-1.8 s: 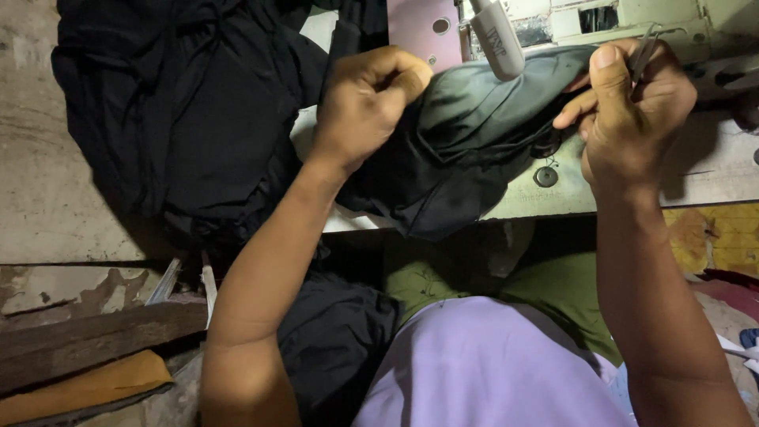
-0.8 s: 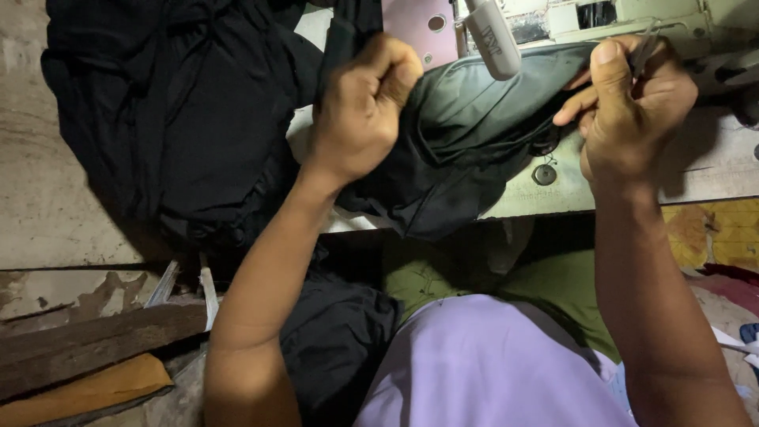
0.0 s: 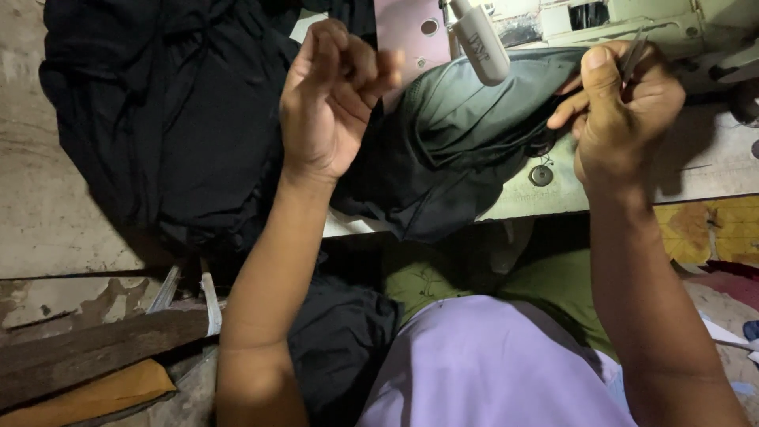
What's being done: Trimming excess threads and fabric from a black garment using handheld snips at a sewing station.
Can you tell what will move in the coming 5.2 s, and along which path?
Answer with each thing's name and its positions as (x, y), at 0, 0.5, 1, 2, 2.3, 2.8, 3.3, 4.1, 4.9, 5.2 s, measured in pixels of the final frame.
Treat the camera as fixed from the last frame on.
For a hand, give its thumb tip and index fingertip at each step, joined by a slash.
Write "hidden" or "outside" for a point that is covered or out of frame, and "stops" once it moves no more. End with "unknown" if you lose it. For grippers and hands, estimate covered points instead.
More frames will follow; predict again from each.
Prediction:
black garment: (441, 154) (444, 157) (441, 156) (444, 154) (452, 167) (448, 175) (433, 174) stops
pink-handled thread snips: (631, 63) (634, 68) (640, 74) (638, 72) (638, 111) (515, 163) (515, 188) (503, 176) (497, 197) (483, 190)
left hand: (329, 44)/(348, 51) (410, 93)/(407, 96) (404, 96)/(401, 107) (395, 61)/(391, 81) (404, 128)/(409, 137) (424, 140)/(417, 119) (436, 188)/(442, 189) (446, 242)/(453, 240) (462, 256)/(467, 256) (460, 253)/(467, 251)
right hand: (598, 46)/(585, 66) (602, 49)/(589, 71) (605, 57)/(595, 84) (605, 57)/(594, 80) (606, 84)/(597, 103) (487, 153)/(492, 129) (487, 185)/(494, 158) (478, 168)/(480, 151) (478, 191)/(476, 174) (468, 190)/(472, 172)

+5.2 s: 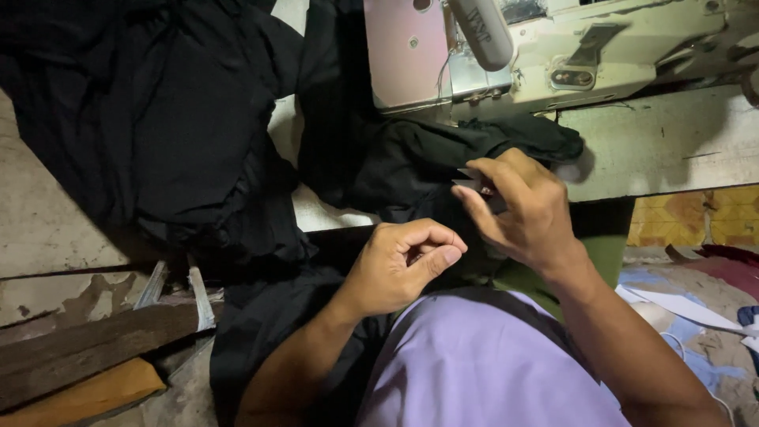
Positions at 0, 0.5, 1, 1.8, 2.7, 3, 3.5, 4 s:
black garment: (425, 168) (425, 168) (425, 168) (425, 168) (451, 165) (428, 152) (375, 220) (412, 177)
pink-handled thread snips: (480, 186) (461, 182) hidden hidden (617, 126) (622, 125) (619, 144) hidden
left hand: (456, 252)/(463, 250) (461, 253)/(467, 253) (417, 274)/(436, 271) (435, 235)/(442, 231) (428, 111)/(425, 96) (359, 68)/(373, 51) (372, 196)/(387, 184) (412, 37)/(390, 60)
right hand: (464, 183)/(468, 164) (457, 182)/(459, 177) (453, 245)/(437, 257) (555, 221)/(559, 197) (558, 110)/(564, 111) (563, 105)/(559, 113) (427, 230)/(435, 163) (505, 102)/(503, 130)

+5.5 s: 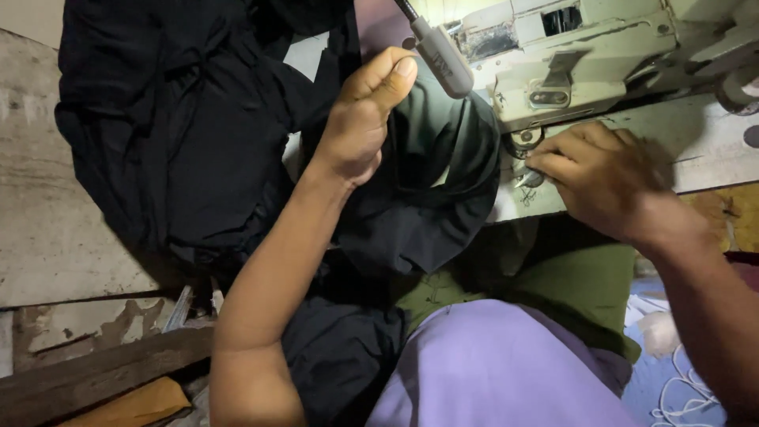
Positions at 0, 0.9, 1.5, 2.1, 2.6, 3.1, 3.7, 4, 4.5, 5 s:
black garment: (421, 196) (441, 180) (437, 180) (432, 181) (426, 183) (429, 183) (430, 184) (431, 184) (424, 184) (371, 189)
pink-handled thread snips: (529, 178) (525, 137) (520, 124) (516, 133) (518, 126) (519, 125) (567, 108) (515, 130) hidden hidden
left hand: (411, 65)/(422, 84) (417, 67)/(421, 100) (414, 78)/(423, 98) (416, 78)/(428, 97) (411, 81)/(424, 99) (412, 81)/(425, 101) (411, 85)/(425, 105) (415, 86)/(430, 105) (397, 80)/(413, 100) (282, 96)/(295, 104)
right hand: (563, 166)/(530, 160) (497, 144)/(494, 123) (494, 129)/(494, 112) (489, 137)/(492, 120) (492, 129)/(494, 117) (493, 127)/(493, 115) (529, 79)/(532, 99) (480, 114)/(480, 119) (623, 69)/(606, 66) (752, 224)/(744, 203)

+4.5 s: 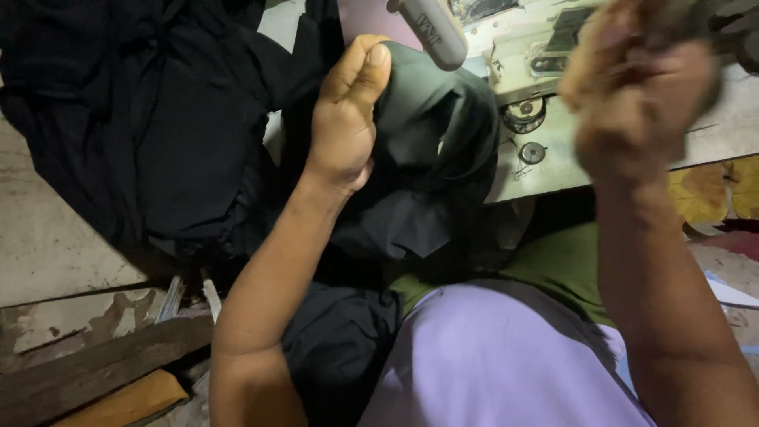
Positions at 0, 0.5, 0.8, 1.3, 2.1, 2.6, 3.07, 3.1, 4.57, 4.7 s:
black garment: (415, 172) (357, 176) (353, 184) (362, 205) (399, 173) (395, 172) (395, 160) (396, 159) (388, 135) (394, 138)
pink-handled thread snips: hidden hidden hidden (561, 152) (546, 136) stops
left hand: (381, 48)/(400, 72) (248, 71)/(265, 79) (267, 79)/(281, 88) (368, 104)/(372, 108) (373, 100)/(370, 108) (370, 64)/(373, 80) (405, 33)/(400, 33) (404, 32)/(402, 25) unknown
right hand: (642, 28)/(624, 25) outside/(755, 175) (667, 235)/(693, 232) (542, 141)/(557, 143) (481, 72)/(494, 104) (477, 110)/(477, 121) (472, 128)/(458, 116) (472, 123)/(458, 115) (456, 118)/(442, 111) (455, 118)/(441, 112)

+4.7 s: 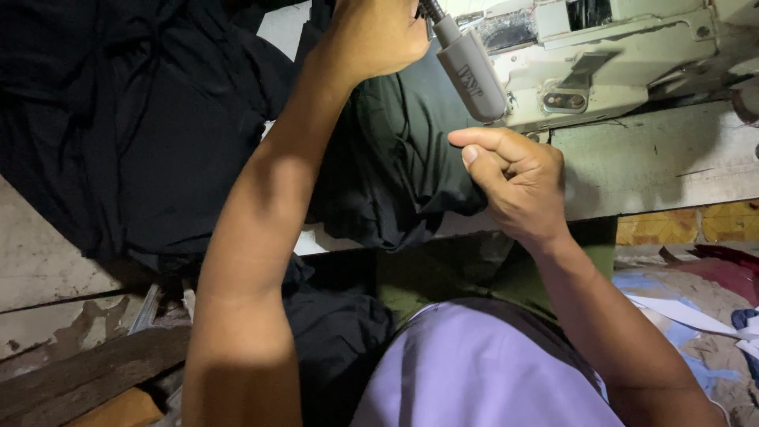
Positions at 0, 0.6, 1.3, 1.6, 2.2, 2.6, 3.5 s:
black garment: (401, 160) (400, 160) (409, 164) (410, 167) (412, 172) (412, 170) (416, 149)
left hand: (404, 18)/(393, 15) (402, 23)/(387, 21) (412, 115)/(408, 134) (418, 115)/(413, 135) (424, 102)/(426, 119) (424, 101)/(425, 115) (398, 161)/(352, 114)
right hand: (469, 149)/(455, 141) (469, 148)/(455, 140) (489, 190)/(473, 180) (490, 190)/(475, 184) (495, 192)/(482, 184) (495, 190)/(483, 180) (491, 177)/(497, 157)

